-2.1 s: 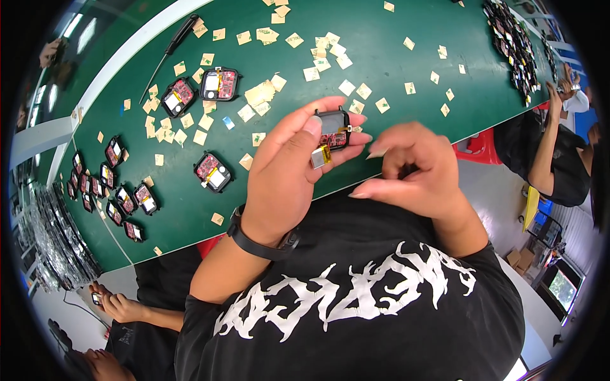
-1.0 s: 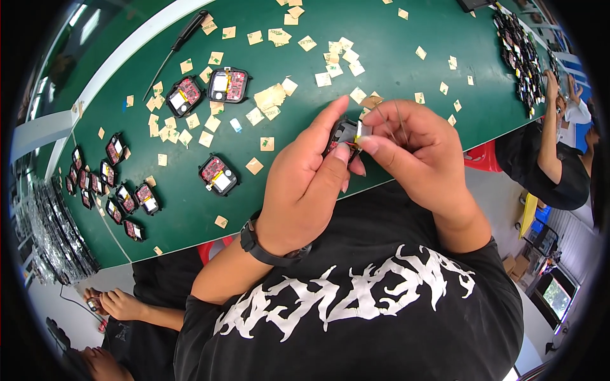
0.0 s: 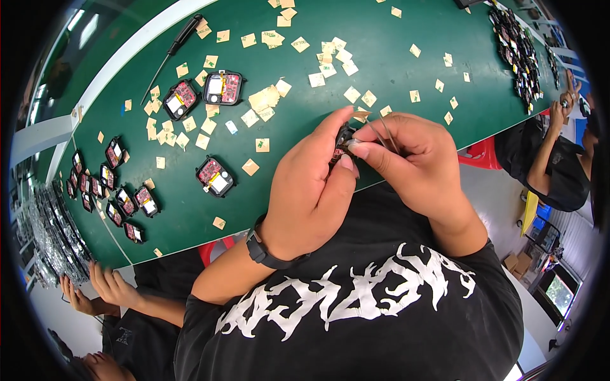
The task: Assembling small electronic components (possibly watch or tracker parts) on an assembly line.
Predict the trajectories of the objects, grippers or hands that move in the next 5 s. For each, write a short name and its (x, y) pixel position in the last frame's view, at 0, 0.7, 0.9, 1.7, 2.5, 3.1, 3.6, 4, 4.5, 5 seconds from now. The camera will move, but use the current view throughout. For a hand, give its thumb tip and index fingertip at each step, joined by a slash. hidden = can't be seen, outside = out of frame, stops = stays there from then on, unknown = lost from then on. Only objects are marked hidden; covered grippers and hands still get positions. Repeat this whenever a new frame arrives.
black watch case with red board and battery: (344, 143) (341, 144) (339, 143) (335, 144) (340, 149) (333, 154) (320, 150) (319, 150) (325, 143) (188, 188)
metal tweezers: (385, 136) (389, 138) (394, 139) (394, 151) (389, 151) (461, 193) (529, 246) (567, 289) hidden hidden
tan adhesive backing square: (360, 115) (363, 114) (369, 115) (365, 128) (359, 110) (354, 97) (569, 258) hidden (572, 180) hidden
left hand: (339, 159)/(347, 113) (333, 156)/(343, 114) (329, 155)/(341, 114) (328, 153)/(344, 118) (338, 164)/(350, 125) (333, 171)/(343, 127) (325, 143)/(339, 128) (323, 141)/(340, 130) (332, 150)/(336, 121) (194, 190)/(173, 157)
right hand: (360, 151)/(360, 144) (364, 150)/(362, 145) (368, 151)/(366, 147) (370, 162)/(371, 163) (358, 158)/(360, 154) (342, 151)/(371, 144) (554, 248)/(510, 273) (557, 319)/(535, 334) (546, 204)/(523, 204) (512, 89)/(516, 87)

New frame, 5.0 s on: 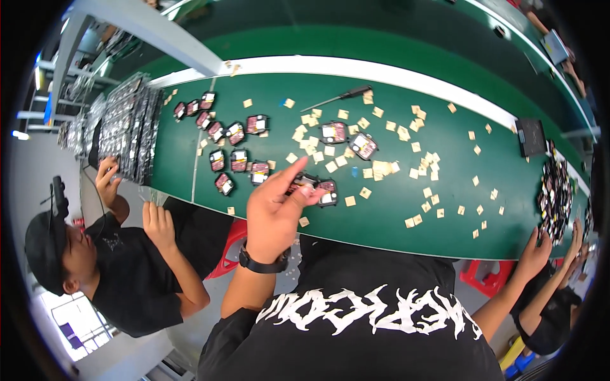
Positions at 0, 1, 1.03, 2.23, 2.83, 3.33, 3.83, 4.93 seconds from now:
black watch case with red board and battery: hidden hidden hidden (525, 216) (424, 183) (422, 186) (417, 182) (422, 182)
left hand: (309, 188)/(306, 160) (295, 206)/(311, 152) (296, 205)/(312, 152) (314, 175)/(316, 143) (424, 185)/(436, 171) (417, 190)/(428, 173) (415, 181)/(425, 173) (419, 190)/(432, 176)
right hand: (537, 230)/(541, 229) (543, 229)/(547, 222) (543, 229)/(547, 222) (510, 243)/(515, 235) (447, 218)/(450, 209) (426, 198)/(422, 204) (429, 200)/(425, 206) (430, 195)/(430, 190)

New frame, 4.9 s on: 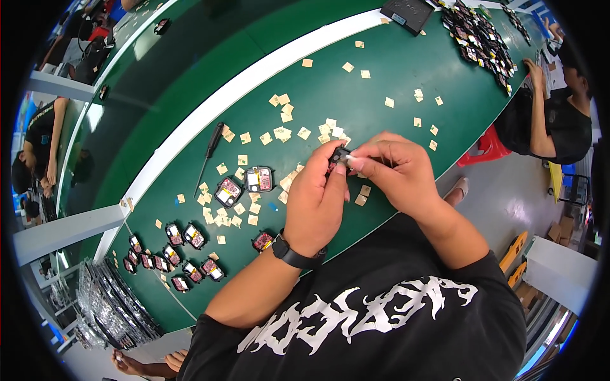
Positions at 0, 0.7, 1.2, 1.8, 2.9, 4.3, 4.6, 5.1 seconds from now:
black watch case with red board and battery: (340, 159) (337, 163) (335, 163) (337, 166) (292, 235) (179, 258) stops
metal tweezers: hidden hidden (353, 138) (356, 139) hidden hidden (387, 149) (396, 186)
tan adhesive backing square: hidden (357, 116) (341, 123) (347, 121) hidden (380, 170) hidden hidden
left hand: (343, 168)/(345, 144) (338, 167)/(339, 143) (332, 166)/(330, 139) (330, 167)/(329, 144) (301, 235)/(294, 208) (356, 153)/(361, 136) (362, 172)/(360, 136) (358, 169)/(354, 140)
right hand: (357, 164)/(353, 159) (344, 158)/(352, 150) (336, 162)/(336, 160) (337, 162)/(338, 157) (468, 70)/(473, 59) (384, 170)/(380, 159) (391, 164)/(384, 149) (371, 166)/(375, 171)

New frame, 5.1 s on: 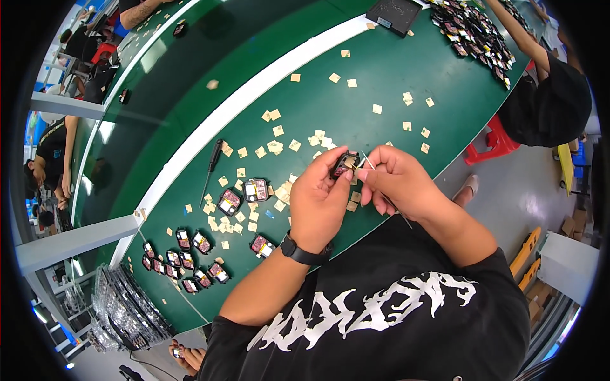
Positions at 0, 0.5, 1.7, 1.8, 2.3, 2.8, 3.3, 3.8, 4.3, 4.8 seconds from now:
black watch case with red board and battery: (346, 166) (342, 167) (350, 167) (350, 167) (349, 168) (351, 168) (339, 170) (341, 183) (198, 267) (201, 269)
black watch case with red board and battery: hidden hidden hidden hidden hidden hidden hidden hidden (466, 56) (454, 67)
metal tweezers: (386, 190) hidden hidden hidden (380, 166) (374, 136) hidden hidden hidden hidden
left hand: (349, 175)/(344, 147) (345, 171)/(342, 146) (347, 172)/(348, 151) (348, 172)/(349, 150) (347, 178)/(348, 150) (351, 174)/(351, 149) (347, 167)/(347, 154) (347, 183)/(348, 168) (200, 271)/(188, 256) (202, 273)/(190, 257)
right hand: (360, 172)/(366, 177) (360, 174)/(366, 174) (369, 176)/(374, 172) (370, 175)/(373, 172) (363, 170)/(366, 168) (357, 164)/(371, 155) (459, 90)/(460, 93) (467, 55)/(472, 44) (467, 61)/(467, 50) (462, 87)/(461, 74)

